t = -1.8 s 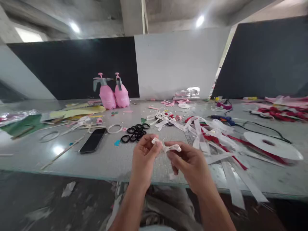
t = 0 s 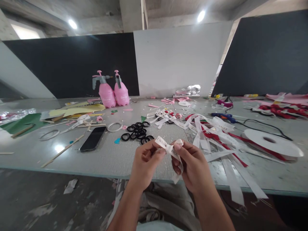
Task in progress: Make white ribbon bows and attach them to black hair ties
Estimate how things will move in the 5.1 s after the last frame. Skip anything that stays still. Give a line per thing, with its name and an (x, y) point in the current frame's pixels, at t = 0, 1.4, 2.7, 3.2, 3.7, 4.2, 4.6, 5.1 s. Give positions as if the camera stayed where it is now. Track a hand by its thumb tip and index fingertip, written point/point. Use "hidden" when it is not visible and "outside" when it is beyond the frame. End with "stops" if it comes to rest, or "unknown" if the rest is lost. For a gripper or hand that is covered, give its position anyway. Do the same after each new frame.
white ribbon bow: (170, 149) (167, 149) (167, 155) (167, 149) (169, 151) (166, 148) (170, 163) (170, 171)
left hand: (166, 150)/(166, 154) (158, 141)/(156, 133) (161, 144)/(158, 157) (163, 143)/(160, 146) (171, 152)/(167, 153) (163, 145)/(158, 141) (159, 160)/(157, 159) (164, 174)/(165, 174)
right hand: (174, 145)/(171, 149) (168, 150)/(167, 154) (164, 156)/(165, 161) (170, 150)/(173, 159) (172, 146)/(175, 159) (167, 149)/(167, 156) (179, 164)/(170, 162) (179, 169)/(170, 167)

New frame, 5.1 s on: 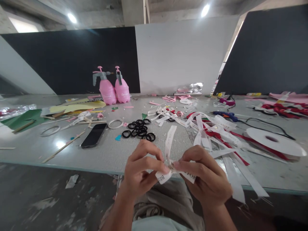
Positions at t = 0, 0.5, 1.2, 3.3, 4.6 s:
white ribbon bow: (172, 168) (166, 154) (167, 143) (163, 116) (159, 120)
blue hot glue gun: (226, 115) (226, 115) (226, 115) (198, 90) (176, 109)
left hand: (166, 171)/(167, 171) (161, 148)/(158, 154) (166, 141)/(162, 147) (162, 114)/(164, 117) (159, 115)/(161, 118)
right hand: (181, 166)/(173, 164) (169, 157)/(166, 161) (172, 145)/(174, 154) (191, 98)/(194, 104) (178, 114)/(181, 110)

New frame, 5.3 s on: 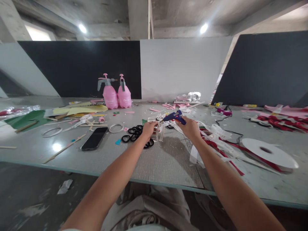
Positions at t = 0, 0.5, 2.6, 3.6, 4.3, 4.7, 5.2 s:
white ribbon bow: (158, 126) (159, 126) (158, 120) (162, 120) (165, 120) stops
blue hot glue gun: (175, 116) (175, 116) (218, 124) stops
black hair tie: (150, 142) (150, 142) (150, 142) (150, 142) (150, 142) (153, 140) (157, 118)
left hand: (158, 122)/(159, 125) (158, 122)/(159, 125) (156, 116)/(158, 120) (161, 120)/(158, 125) (155, 129)/(152, 131) (154, 138)/(152, 138) (159, 121)/(158, 116)
right hand: (177, 122)/(180, 118) (177, 122)/(180, 116) (161, 115)/(161, 119) (165, 117)/(167, 123) (169, 118)/(172, 124) (170, 117)/(174, 124) (169, 118)/(171, 124)

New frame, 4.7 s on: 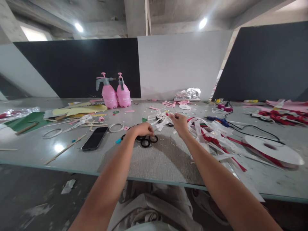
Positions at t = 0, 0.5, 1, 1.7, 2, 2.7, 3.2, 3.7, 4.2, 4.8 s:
white ribbon bow: (166, 118) (165, 119) (165, 122) (164, 120) (165, 120) (163, 121) (161, 121) (162, 120) (158, 119) (158, 120)
black hair tie: (153, 139) (156, 116) (160, 117) (158, 119) (159, 120) (160, 121) (160, 119) (160, 122) (157, 124) (158, 125)
left hand: (154, 136)/(152, 136) (159, 119)/(158, 114) (162, 122)/(162, 121) (162, 119)/(161, 115) (166, 122)/(163, 118) (166, 123)/(164, 120) (163, 121)/(157, 116) (163, 124)/(160, 117) (160, 118)/(158, 119) (160, 119)/(160, 118)
right hand: (170, 115)/(174, 121) (169, 116)/(172, 122) (167, 116)/(169, 122) (167, 117)/(170, 123) (169, 116)/(171, 123) (166, 118)/(168, 124) (163, 117)/(165, 122) (164, 118)/(167, 123) (158, 123)/(159, 122) (160, 120)/(162, 123)

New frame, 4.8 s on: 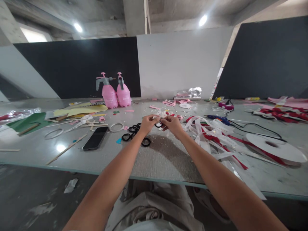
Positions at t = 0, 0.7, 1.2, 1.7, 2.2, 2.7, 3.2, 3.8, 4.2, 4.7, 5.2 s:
white ribbon bow: (158, 119) (159, 119) (157, 120) (158, 122) (160, 119) (160, 119) (161, 120) (163, 118) (164, 117) (164, 117) (161, 119)
black hair tie: (158, 124) (160, 124) (157, 121) (163, 120) (159, 123) (159, 124) (160, 125) hidden hidden hidden (165, 125)
left hand: (160, 118)/(160, 117) (161, 118)/(161, 120) (156, 116)/(156, 120) (159, 116)/(159, 118) (160, 117)/(159, 118) (158, 115)/(157, 118) (160, 119)/(159, 118) (142, 110)/(145, 112) (146, 122)/(146, 120) (150, 116)/(150, 117) (162, 119)/(162, 123)
right hand: (160, 119)/(162, 122) (161, 119)/(163, 122) (159, 120)/(159, 116) (160, 119)/(162, 122) (160, 119)/(161, 120) (159, 120)/(162, 123) (160, 121)/(164, 124) unknown

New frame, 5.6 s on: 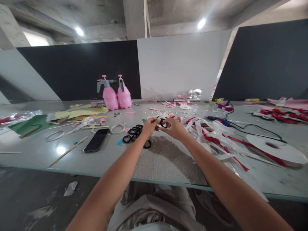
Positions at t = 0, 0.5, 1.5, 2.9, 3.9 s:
black hair tie: (164, 123) (163, 122) (165, 127) (166, 129) (163, 124)

